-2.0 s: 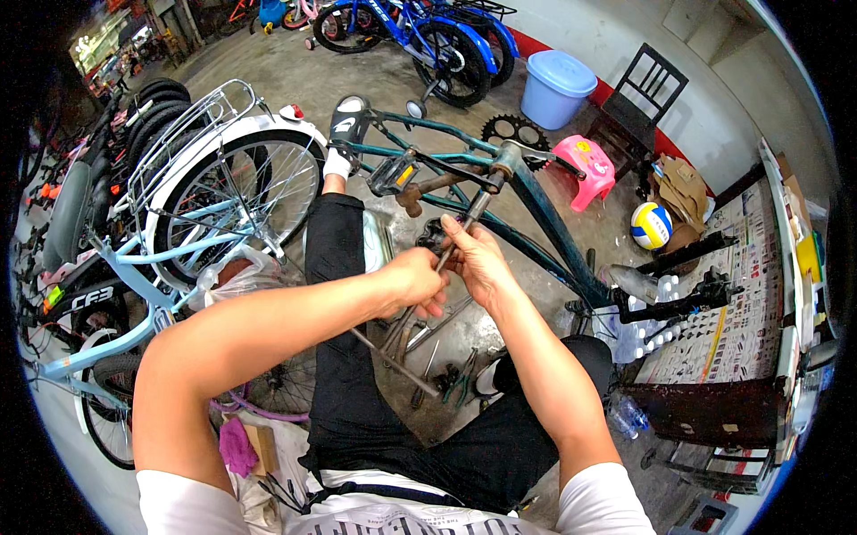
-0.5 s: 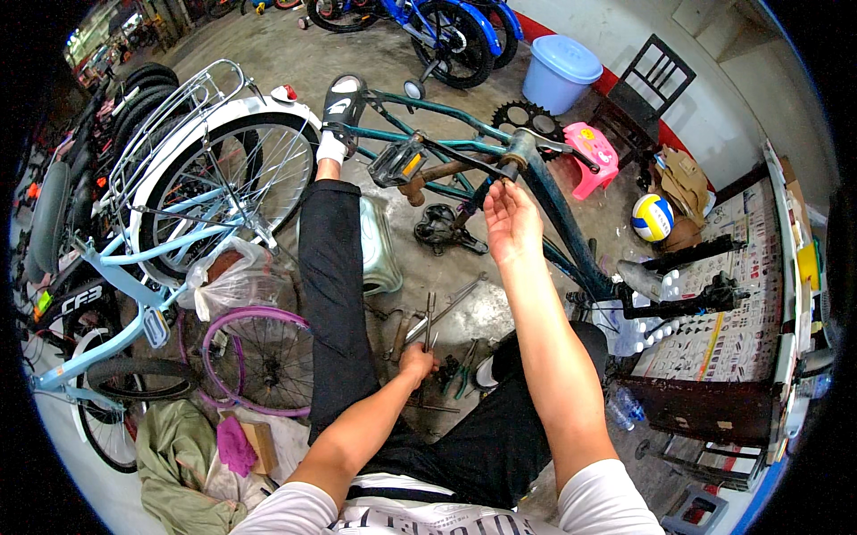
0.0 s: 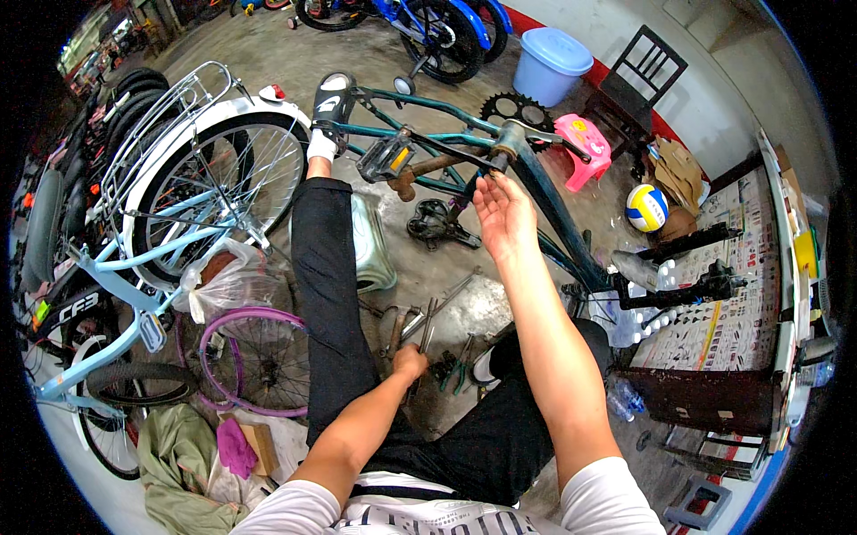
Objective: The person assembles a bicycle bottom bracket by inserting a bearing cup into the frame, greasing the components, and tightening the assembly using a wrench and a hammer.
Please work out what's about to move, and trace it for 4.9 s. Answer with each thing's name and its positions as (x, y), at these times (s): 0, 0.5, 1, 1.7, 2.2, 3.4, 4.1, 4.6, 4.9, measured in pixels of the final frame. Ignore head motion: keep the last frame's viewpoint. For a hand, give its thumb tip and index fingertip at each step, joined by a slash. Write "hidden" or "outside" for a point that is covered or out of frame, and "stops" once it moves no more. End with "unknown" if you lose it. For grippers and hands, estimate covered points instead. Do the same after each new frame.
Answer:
T-handle socket wrench: (422, 348) (423, 349) (425, 350) (423, 326) (417, 319) stops
rusty metal pipe: (428, 167) (428, 167) (428, 167) (428, 167) (428, 167) (428, 167) (428, 167) (428, 167) (437, 187)
black crank arm with pedal: (408, 147) (408, 147) (408, 147) (408, 147) (408, 147) (408, 152) (407, 149) (407, 149) (418, 127)
small crank nut: hidden hidden (499, 172) (479, 265) (463, 328) hidden hidden hidden hidden
left hand: (423, 357)/(419, 350) (420, 358)/(419, 350) (422, 358)/(419, 354) (421, 337)/(413, 334) (432, 326)/(427, 324) (483, 150)/(488, 169) (447, 186)/(435, 167) (430, 176)/(434, 165) (400, 226)/(399, 210)
right hand: (500, 175)/(496, 176) (498, 179)/(495, 181) (502, 175)/(496, 178) (481, 266)/(484, 276) (460, 328)/(468, 331) (525, 146)/(539, 158) (539, 156)/(548, 158) (532, 162)/(544, 156) (570, 150)/(576, 158)

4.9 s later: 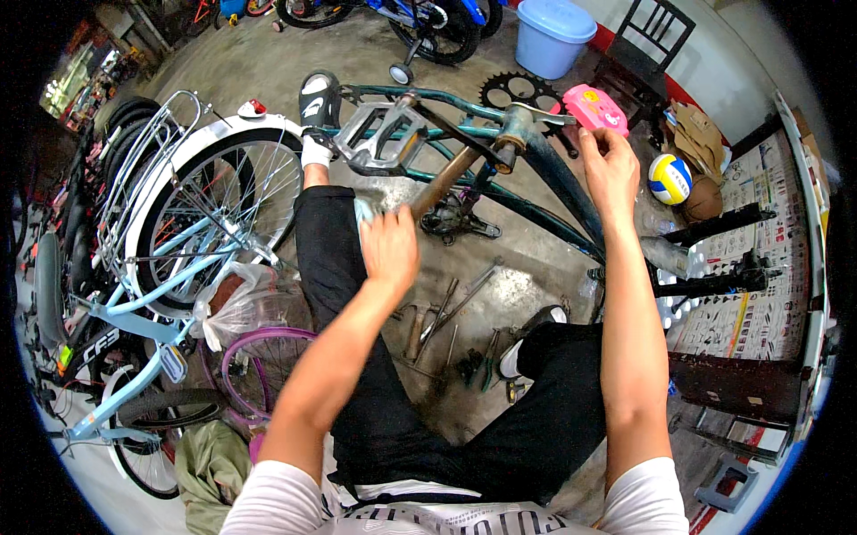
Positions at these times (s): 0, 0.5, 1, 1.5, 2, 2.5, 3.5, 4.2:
rusty metal pipe: (439, 185) (467, 302) (467, 318) stops
black crank arm with pedal: (408, 123) (437, 195) (580, 248) (535, 232) (496, 223) (492, 221) stops
steel crank puller: hidden hidden hidden hidden hidden hidden (393, 307) (435, 310)
left hand: (406, 230)/(403, 213) (451, 350)/(446, 343) (440, 356)/(438, 349) (442, 352)/(437, 344) (458, 340)/(454, 333) (464, 298)/(456, 294) (402, 307)/(400, 305) (433, 296)/(440, 295)
right hand: (584, 131)/(592, 138) (547, 159)/(529, 134) (561, 165)/(560, 161) (524, 205)/(523, 200) (504, 220)/(503, 205) (524, 224)/(529, 205) (612, 270)/(609, 255) (580, 247)/(581, 230)

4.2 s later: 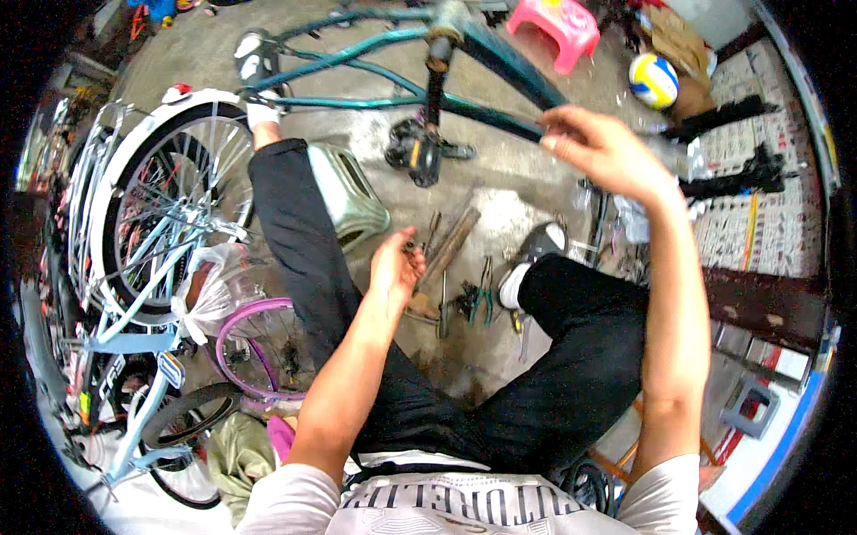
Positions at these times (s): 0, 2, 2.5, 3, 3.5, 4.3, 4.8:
black crank arm with pedal: (430, 134) (418, 82) (418, 82) (420, 90) (434, 124) (449, 154) (451, 163)
steel crank puller: (410, 247) (423, 107) (425, 114) (430, 89) (429, 90) (425, 102) (431, 87)
left hand: (404, 234)/(412, 230) (428, 134)/(426, 132) (430, 129)/(432, 130) (425, 96)/(444, 113) (425, 86)/(446, 100) (411, 81)/(437, 86) (436, 80)/(444, 102)
right hand: (549, 143)/(549, 125) (417, 87)/(427, 111) (429, 80)/(425, 109) (466, 64)/(447, 87) (453, 55)/(420, 78) (449, 54)/(436, 89) (449, 53)/(435, 86)

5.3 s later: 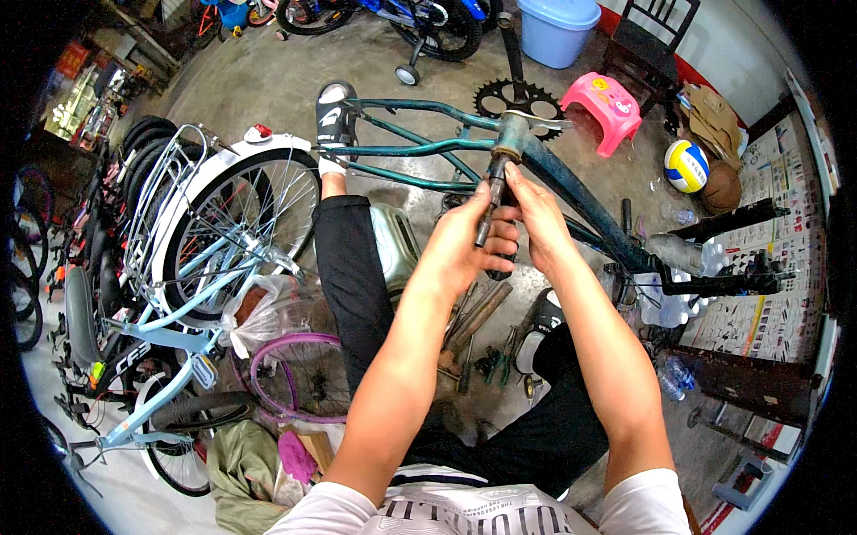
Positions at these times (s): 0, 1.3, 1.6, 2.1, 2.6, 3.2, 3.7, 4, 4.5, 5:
black crank arm with pedal: (501, 257) (510, 249) (505, 249) (507, 247) (514, 248) (517, 249) (517, 246) (517, 245) (517, 246) (483, 238)
left hand: (490, 190)/(511, 217) (474, 184)/(509, 203) (500, 197)/(494, 210) (490, 188)/(504, 210) (482, 179)/(504, 199) (480, 180)/(511, 203) (475, 180)/(511, 205) (496, 186)/(503, 212) (498, 181)/(508, 206) (450, 314)/(455, 321)
right hand: (512, 165)/(498, 190) (508, 165)/(496, 189) (508, 167)/(494, 189) (509, 167)/(484, 178) (507, 166)/(485, 181) (505, 165)/(494, 192) (504, 163)/(492, 187) (506, 165)/(494, 193) (504, 164)/(495, 192) (511, 180)/(503, 178)

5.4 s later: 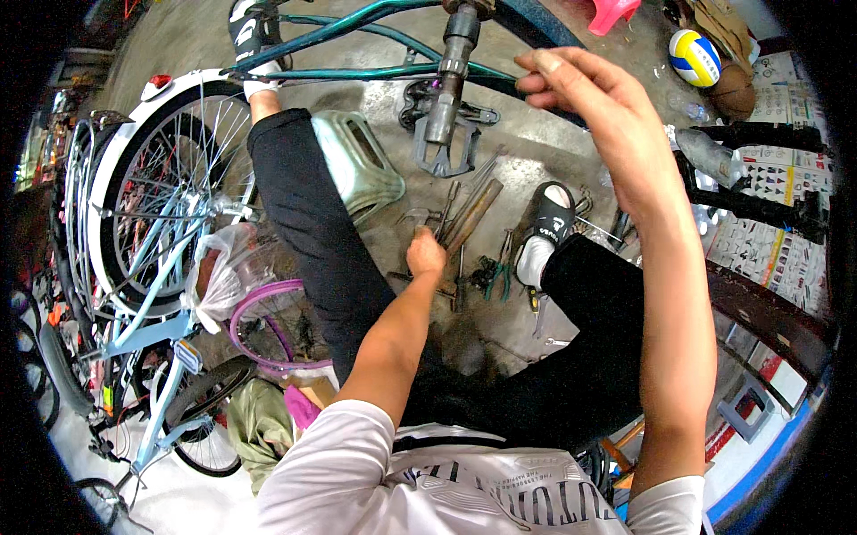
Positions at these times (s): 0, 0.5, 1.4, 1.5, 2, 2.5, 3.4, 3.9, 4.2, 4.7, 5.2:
black crank arm with pedal: (450, 127) (450, 127) (450, 127) (450, 127) (450, 127) (450, 127) (450, 127) (450, 127) (335, 86) (402, 76) (449, 84)
steel crank puller: (451, 80) (451, 80) (451, 80) (451, 80) (451, 80) (451, 80) (459, 46) (455, 48) (450, 78) stops
steel open-end wrench: hidden hidden hidden (431, 224) (449, 157) (560, 36) (620, 52) (551, 40) (555, 60) (541, 93) (488, 117)
left hand: (433, 247)/(429, 240) (430, 238)/(426, 231) (435, 233)/(432, 231) (445, 236)/(437, 229) (497, 197)/(484, 166) (404, 138)/(400, 130) (480, 72)/(443, 79) (481, 79)/(440, 81) (416, 102)/(378, 51) (397, 74)/(382, 78) (468, 94)/(454, 92)
right hand: (544, 59)/(521, 66) (536, 79)/(513, 86) (497, 121)/(500, 113) (500, 122)/(504, 115) (536, 150)/(535, 134) (618, 98)/(609, 81) (691, 94)/(681, 86) (616, 47)/(619, 39) (618, 73)/(619, 62) (579, 120)/(609, 129) (459, 120)/(467, 142)

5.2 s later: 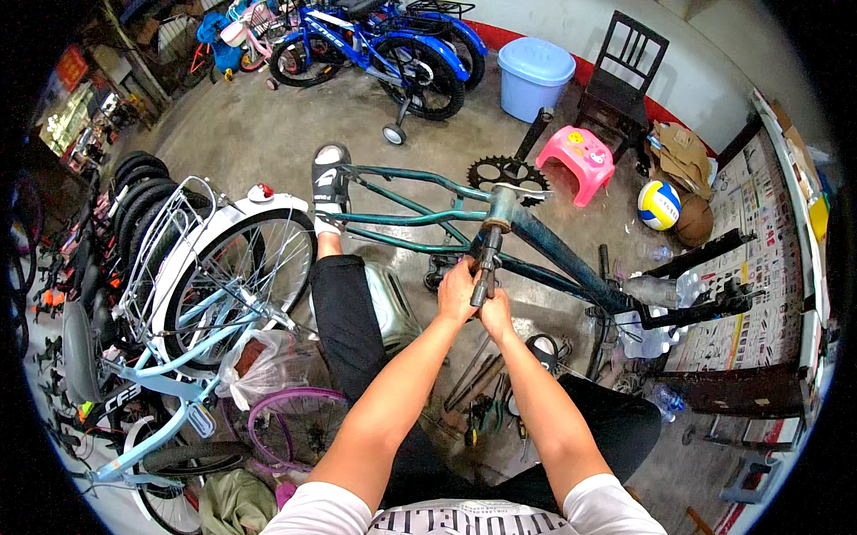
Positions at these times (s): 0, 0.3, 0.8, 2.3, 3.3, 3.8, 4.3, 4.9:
black crank arm with pedal: (469, 261) (460, 261) (423, 220) (434, 252) (436, 223) (424, 224) (419, 230) (416, 240)
steel open-end wrench: (493, 286) (526, 295) (552, 269) (499, 291) (529, 276) (533, 275) (533, 276) (530, 281)
left hand: (482, 270)/(472, 267) (464, 268)/(453, 262) (415, 218)/(412, 206) (426, 255)/(418, 250) (428, 217)/(424, 210) (435, 232)/(406, 216) (449, 237)/(403, 227) (445, 244)/(403, 241)
right hand: (473, 287)/(477, 304) (528, 310)/(534, 319) (577, 289)/(596, 292) (485, 290)/(494, 314) (549, 295)/(571, 293) (549, 285)/(573, 293) (546, 293)/(570, 306) (550, 301)/(569, 311)

